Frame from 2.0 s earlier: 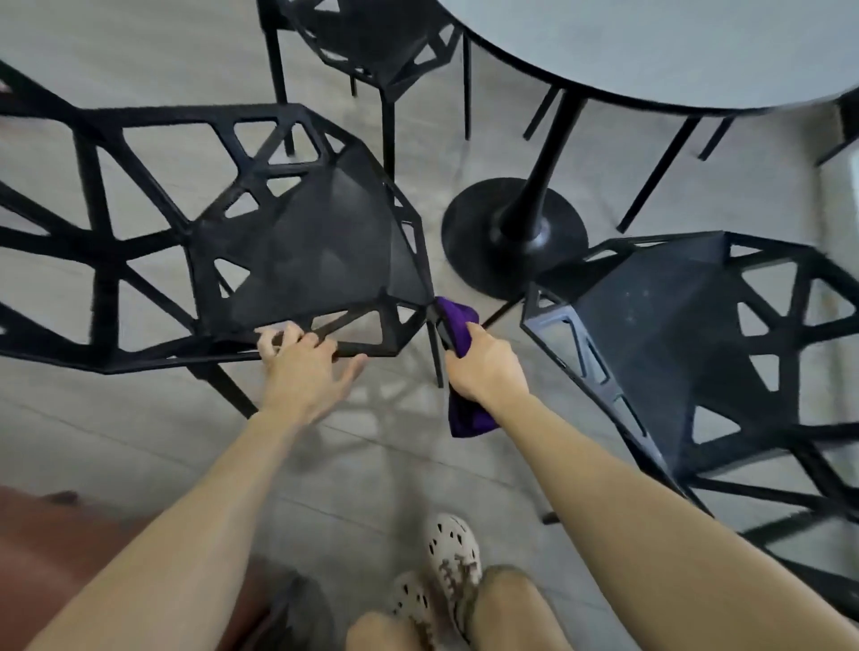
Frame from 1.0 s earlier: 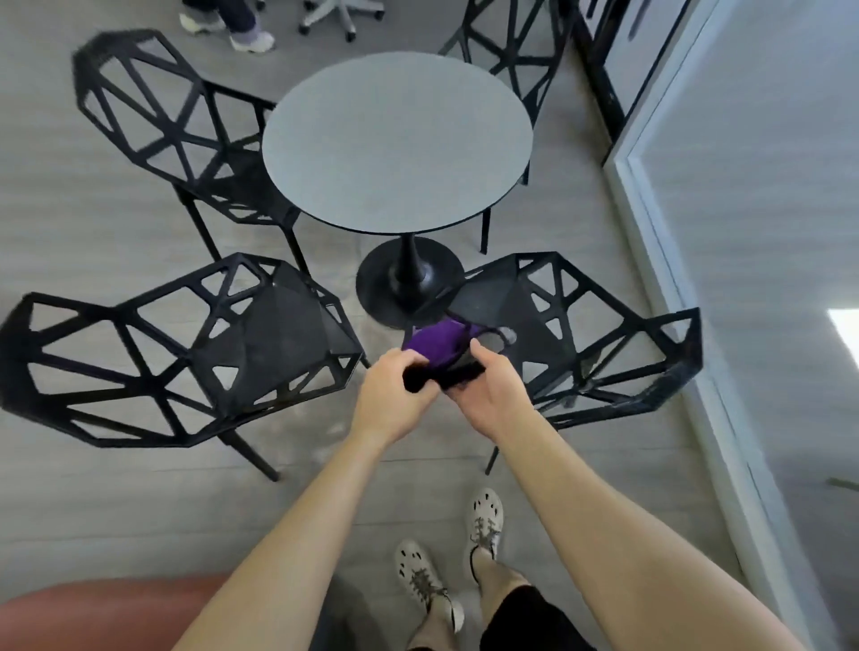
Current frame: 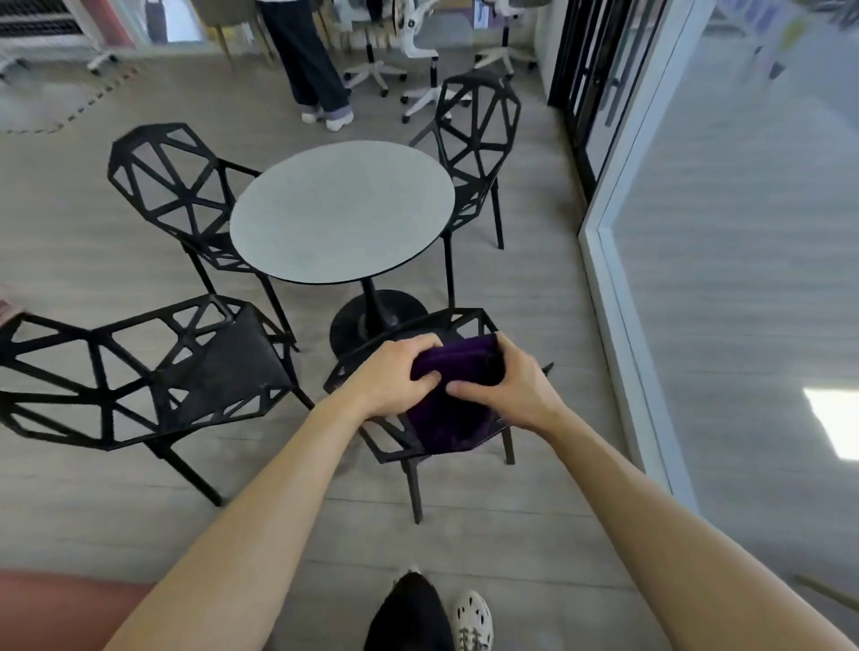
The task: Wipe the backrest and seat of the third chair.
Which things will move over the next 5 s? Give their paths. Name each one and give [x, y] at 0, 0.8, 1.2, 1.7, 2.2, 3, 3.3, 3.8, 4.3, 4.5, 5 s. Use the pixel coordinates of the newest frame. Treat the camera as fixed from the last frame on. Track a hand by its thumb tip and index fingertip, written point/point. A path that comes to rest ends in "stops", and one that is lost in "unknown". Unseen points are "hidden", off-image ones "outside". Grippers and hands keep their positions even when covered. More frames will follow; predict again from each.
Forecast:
purple cloth: [455, 392] [570, 284] [525, 259] [473, 259] [475, 259] [458, 291] [468, 291] [457, 320] [475, 329] [473, 335] [446, 361]
left hand: [439, 375]/[446, 369] [504, 311]/[496, 312] [475, 311]/[464, 316] [495, 327]/[486, 341] [512, 304]/[504, 315] [479, 326]/[482, 342] [503, 344]/[509, 358] [532, 359]/[536, 370] [514, 361]/[517, 375] [501, 364]/[506, 390] [499, 360]/[504, 392]
right hand: [451, 386]/[465, 356] [584, 280]/[565, 280] [531, 251]/[525, 255] [477, 253]/[469, 259] [474, 253]/[471, 259] [459, 288]/[453, 292] [464, 288]/[462, 288] [474, 306]/[453, 315] [487, 337]/[468, 348] [487, 347]/[458, 352] [461, 371]/[429, 377]

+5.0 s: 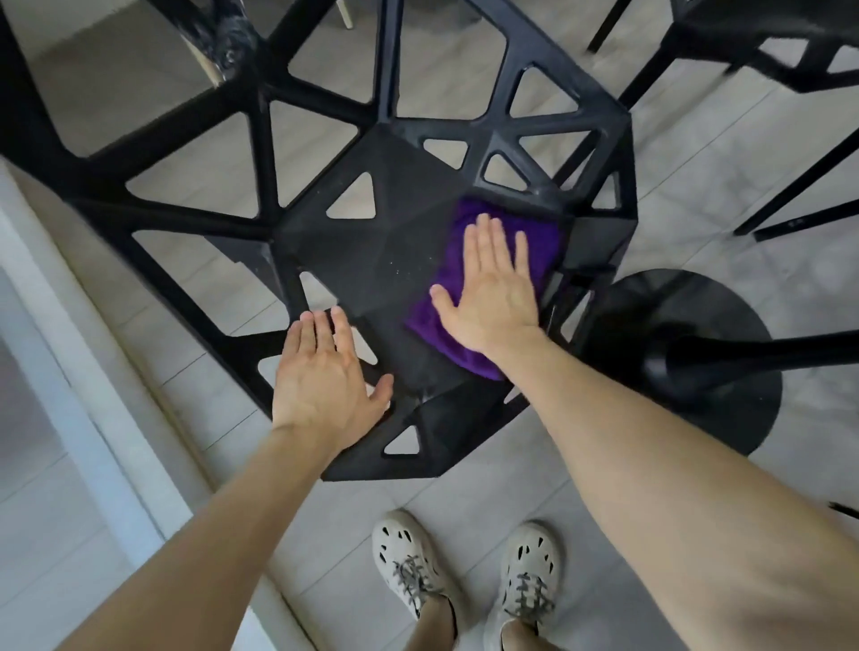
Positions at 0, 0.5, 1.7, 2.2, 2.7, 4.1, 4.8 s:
purple cloth: [486, 286] [511, 269] [410, 201] [401, 178] [405, 180] [484, 274] [471, 247]
left hand: [388, 367]/[331, 305] [333, 375]/[291, 367] [316, 346]/[297, 340] [317, 361]/[299, 349] [318, 373]/[298, 354] [332, 317]/[312, 301] [416, 308]/[398, 279]
right hand: [438, 281]/[484, 225] [459, 272]/[516, 221] [345, 228]/[394, 160] [353, 186]/[379, 132] [365, 189]/[374, 147] [443, 289]/[453, 230] [439, 256]/[447, 206]

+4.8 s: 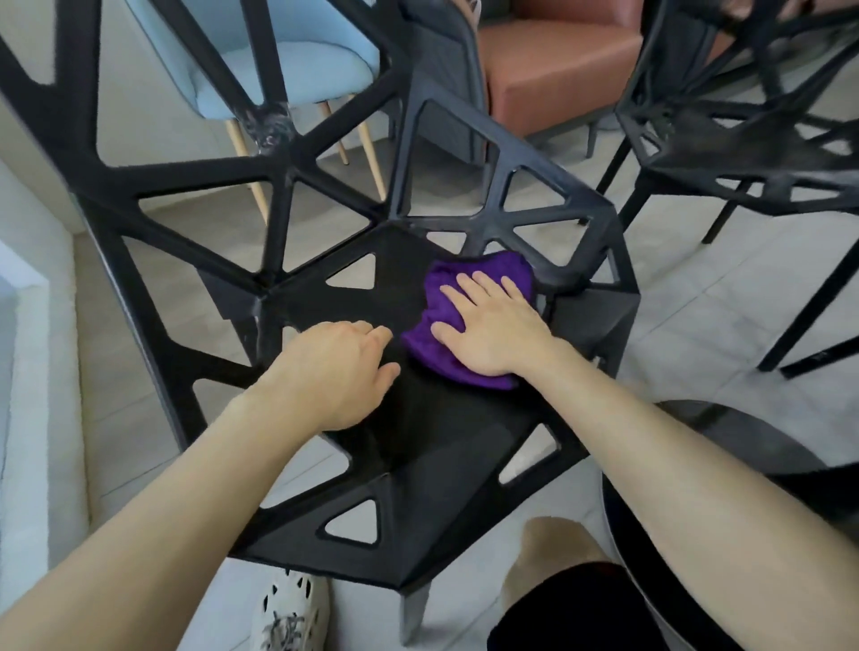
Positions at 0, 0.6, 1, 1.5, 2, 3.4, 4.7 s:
purple cloth: [470, 317] [463, 293] [595, 302] [576, 359] [541, 452] [269, 491] [286, 321]
left hand: [402, 357]/[387, 334] [410, 355]/[404, 372] [471, 381]/[429, 351] [480, 389]/[436, 354] [481, 398]/[431, 361] [143, 366]/[165, 378] [160, 367]/[168, 375]
right hand: [434, 317]/[447, 280] [426, 299]/[436, 265] [579, 290]/[600, 255] [573, 330]/[634, 307] [499, 446]/[575, 406] [211, 545]/[251, 431] [251, 305]/[267, 278]

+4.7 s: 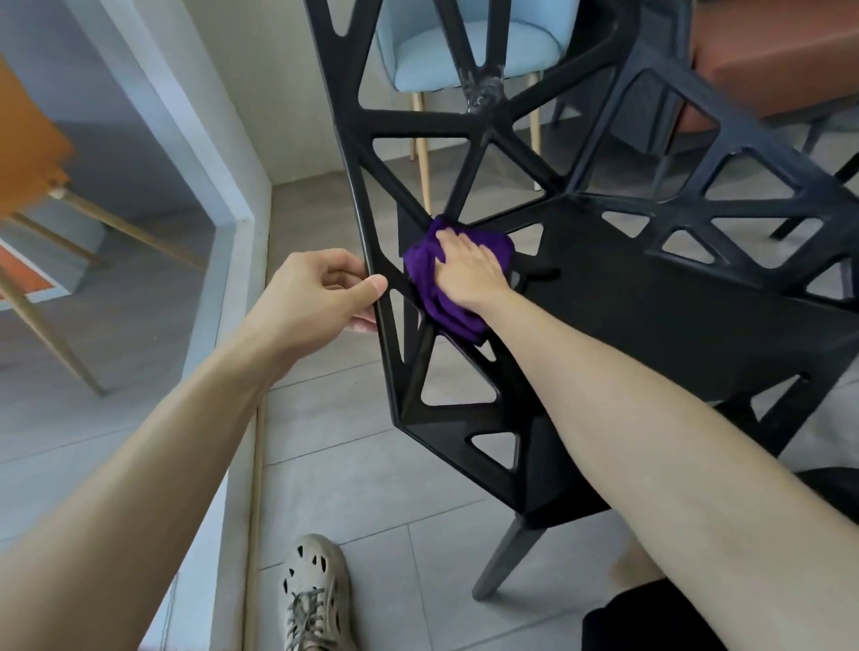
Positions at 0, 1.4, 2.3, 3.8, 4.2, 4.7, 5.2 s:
purple cloth: [454, 275] [440, 415] [412, 318] [411, 183] [437, 254] [488, 304] [494, 300]
left hand: [379, 282]/[381, 291] [364, 279]/[386, 285] [330, 279]/[364, 251] [386, 288]/[376, 249] [383, 289]/[370, 248] [390, 281]/[406, 192] [332, 152]/[311, 131]
right hand: [431, 254]/[444, 234] [434, 376]/[437, 394] [410, 283]/[405, 238] [406, 147]/[402, 121] [441, 254]/[430, 233] [482, 315]/[486, 294] [486, 299]/[487, 271]

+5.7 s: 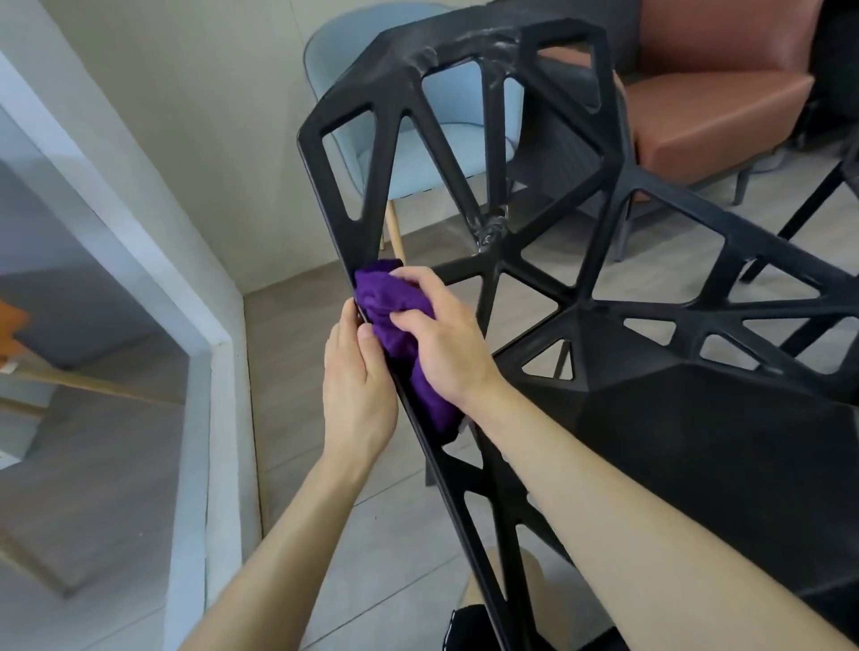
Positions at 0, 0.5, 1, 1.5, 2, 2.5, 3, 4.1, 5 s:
purple cloth: [400, 336] [448, 376] [486, 405] [626, 329] [592, 225] [592, 255] [650, 291] [698, 218] [836, 283]
left hand: [358, 322]/[363, 293] [358, 328]/[370, 297] [361, 326]/[357, 302] [552, 288]/[556, 268] [562, 243]/[547, 213] [546, 245]/[549, 188] [540, 255]/[550, 190] [598, 266]/[578, 171] [709, 278]/[735, 205]
right hand: [399, 308]/[388, 284] [447, 353]/[433, 331] [487, 372]/[479, 363] [651, 294]/[645, 287] [590, 247]/[597, 219] [588, 275]/[593, 245] [646, 301]/[656, 277] [685, 211]/[723, 199] [820, 278]/[857, 261]

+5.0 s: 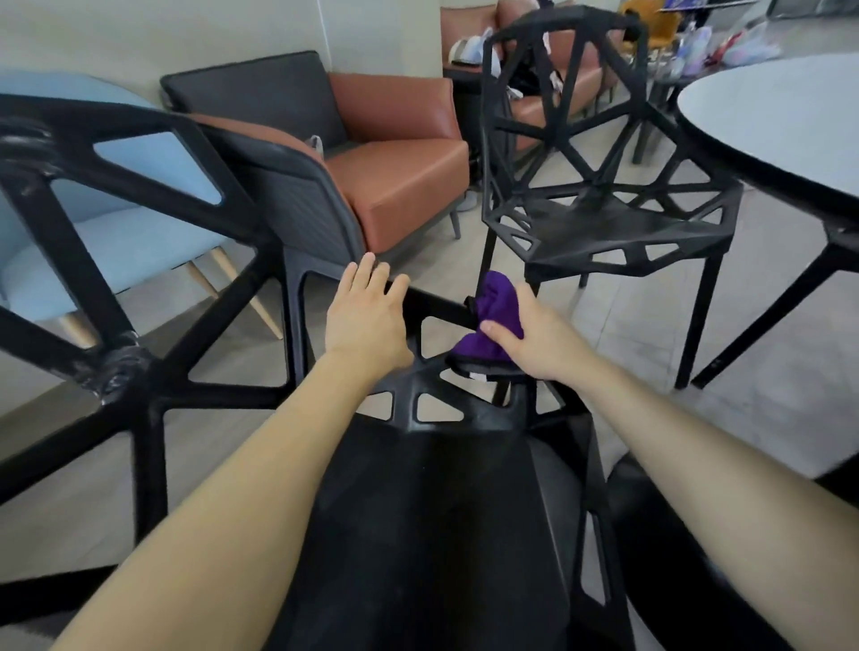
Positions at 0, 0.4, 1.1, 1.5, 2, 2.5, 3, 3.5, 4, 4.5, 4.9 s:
purple cloth: [493, 322] [525, 332] [385, 380] [320, 393] [486, 353] [479, 470] [386, 418] [334, 432] [279, 441] [149, 495] outside
left hand: [404, 344]/[401, 272] [401, 338]/[401, 260] [272, 420]/[253, 369] [260, 428]/[255, 394] [312, 455]/[337, 418] [369, 471]/[399, 404] [332, 414]/[324, 401] [286, 397]/[284, 378] [234, 378]/[237, 357] outside outside
right hand: [480, 322]/[500, 300] [519, 332]/[533, 316] [401, 414]/[376, 378] [325, 428]/[298, 396] [495, 390]/[476, 350] [500, 466]/[486, 430] [426, 391]/[401, 381] [408, 399]/[384, 389] [316, 408]/[327, 401] [168, 407]/[175, 410] outside

